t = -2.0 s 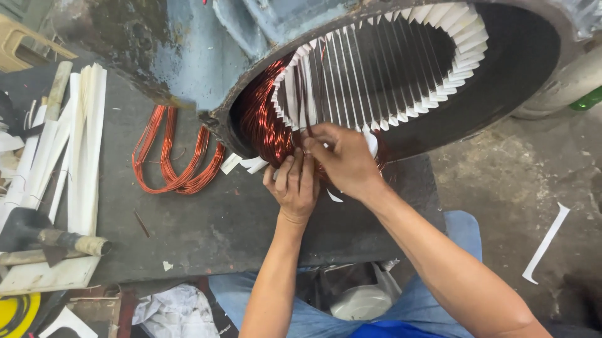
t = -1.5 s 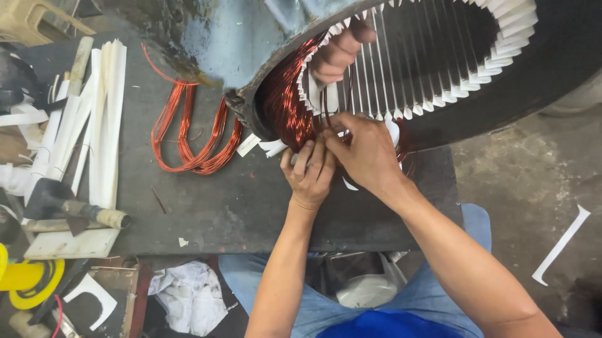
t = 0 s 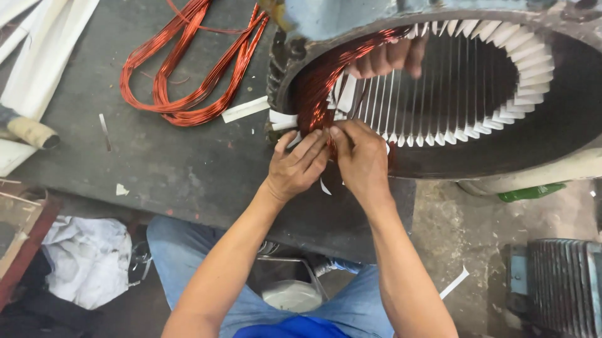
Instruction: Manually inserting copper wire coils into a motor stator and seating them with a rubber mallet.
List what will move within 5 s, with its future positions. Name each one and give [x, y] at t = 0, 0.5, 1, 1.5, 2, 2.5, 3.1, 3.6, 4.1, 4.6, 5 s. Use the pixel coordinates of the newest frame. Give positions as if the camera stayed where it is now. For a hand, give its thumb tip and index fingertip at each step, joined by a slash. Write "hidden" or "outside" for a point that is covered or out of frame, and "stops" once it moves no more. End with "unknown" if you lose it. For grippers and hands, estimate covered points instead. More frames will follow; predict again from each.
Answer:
copper wire coil: [331, 127] [339, 136] [341, 155] [339, 158] [337, 150] [335, 146] [344, 163] [349, 166] stops
left hand: [326, 155]/[330, 149] [325, 152]/[340, 138] [333, 153]/[340, 139] [333, 151]/[337, 140] [332, 150]/[336, 139] [334, 147]/[336, 144] [349, 171]/[339, 136] [352, 172]/[341, 138] [349, 174]/[336, 147] stops
right hand: [334, 129]/[329, 130] [343, 143]/[334, 127] [347, 134]/[371, 107] [335, 111]/[348, 97] [335, 134]/[338, 120] [333, 138]/[330, 128] [345, 178]/[347, 162] [352, 178]/[350, 166] [350, 178]/[353, 166] [364, 118]/[370, 106] [362, 117]/[360, 108]

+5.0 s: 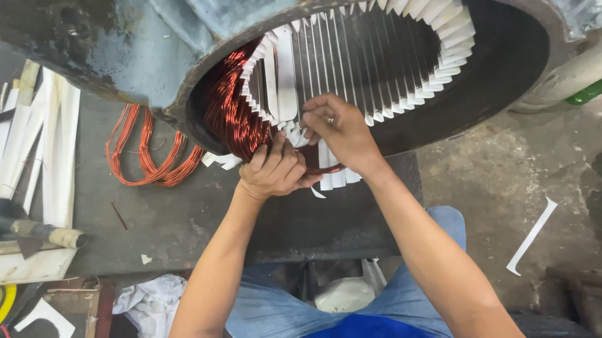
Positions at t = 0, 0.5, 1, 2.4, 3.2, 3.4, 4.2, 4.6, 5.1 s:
white insulation paper guide strip: [286, 75] [286, 71] [335, 59] [346, 66] stops
white insulation paper guide strip: [270, 80] [270, 80] [270, 80] [370, 55] [347, 59] [359, 52] [355, 63] [348, 56] [381, 93]
right hand: [307, 117]/[304, 108] [289, 96]/[297, 76] [345, 80]/[352, 70] [374, 139]/[376, 150] [348, 138]/[360, 121] [362, 111]/[363, 104] [369, 116]/[372, 89] [353, 108]/[357, 85] [324, 41]/[346, 32]

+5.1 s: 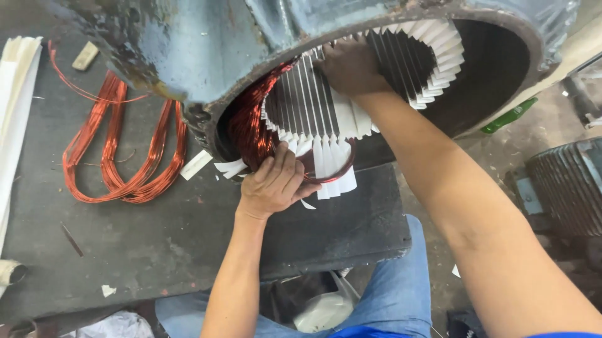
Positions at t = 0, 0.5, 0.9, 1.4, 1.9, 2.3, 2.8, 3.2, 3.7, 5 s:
copper wire coil: [320, 180] [320, 180] [302, 174] [295, 177] [301, 180] [310, 180] stops
white insulation paper guide strip: [361, 113] [362, 127] [355, 83] stops
right hand: [310, 63]/[329, 57] [311, 75]/[314, 51] [294, 150]/[283, 142] [289, 148]/[279, 148] [301, 147]/[277, 144] [314, 152]/[283, 140] [312, 156]/[285, 138] [311, 159]/[285, 139] stops

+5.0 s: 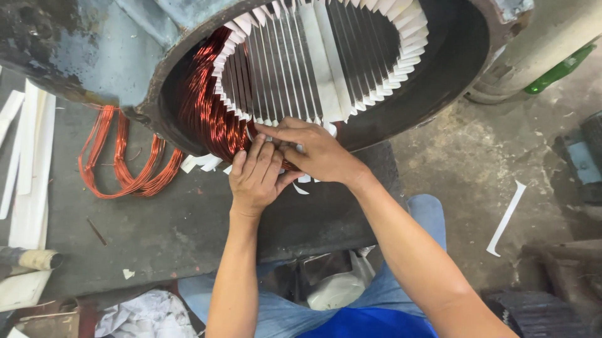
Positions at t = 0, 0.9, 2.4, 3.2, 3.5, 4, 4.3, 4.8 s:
right hand: [289, 151]/[257, 127] [289, 153]/[260, 127] [289, 152]/[256, 129] [288, 151]/[253, 137] [284, 146]/[250, 140] [287, 149]/[256, 142] [282, 146]/[250, 138] [285, 152]/[253, 143]

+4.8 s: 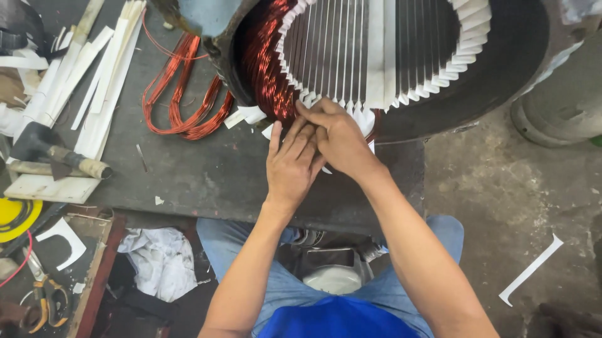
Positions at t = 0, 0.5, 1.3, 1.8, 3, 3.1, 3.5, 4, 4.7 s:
copper wire coil: [318, 146] [332, 152] [338, 146] [341, 143] [338, 138] [336, 139] [328, 139] [325, 134] [340, 143]
left hand: [333, 149]/[318, 132] [336, 162]/[320, 138] [329, 151]/[323, 129] [335, 149]/[320, 131] [326, 128]/[326, 126] [324, 133]/[323, 129] [323, 154]/[300, 165] [319, 124]/[281, 129] [106, 152]/[69, 161]
right hand: [319, 128]/[293, 113] [356, 142]/[347, 127] [339, 146]/[357, 143] [342, 147]/[359, 141] [341, 140]/[351, 137] [339, 141]/[350, 134] [353, 147]/[364, 137] [342, 134]/[356, 144] [345, 239]/[343, 228]

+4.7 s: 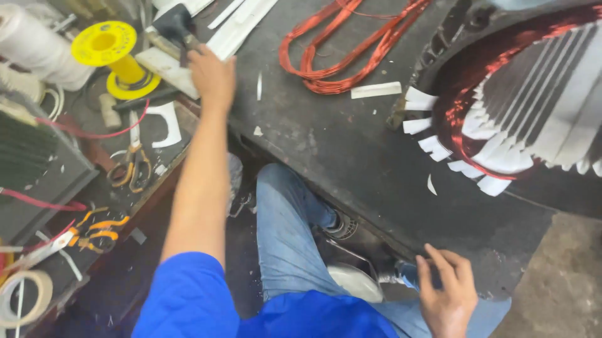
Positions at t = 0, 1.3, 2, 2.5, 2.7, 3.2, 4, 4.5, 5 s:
black rubber mallet with taped handle: [191, 42] [487, 252] [516, 216] [487, 175] [583, 241] [468, 184] [571, 230] [512, 217] [556, 220]
copper wire coil: [482, 167] [482, 167] [469, 150] [466, 145] [465, 150] [455, 143] [464, 148] [474, 155] [477, 158]
left hand: [233, 57]/[202, 48] [432, 231]/[441, 219] [491, 203]/[533, 167] [495, 209]/[528, 176] [481, 198]/[533, 168] [487, 207]/[531, 174] [481, 196]/[526, 167] [475, 147]/[414, 101] [477, 136]/[407, 108]
right hand: [423, 257]/[429, 247] [460, 246]/[485, 240] [464, 230]/[446, 221] [451, 196]/[449, 195] [527, 243]/[567, 235] [428, 193]/[431, 192] [510, 247]/[520, 230] [457, 222]/[464, 227] [528, 241]/[553, 217]

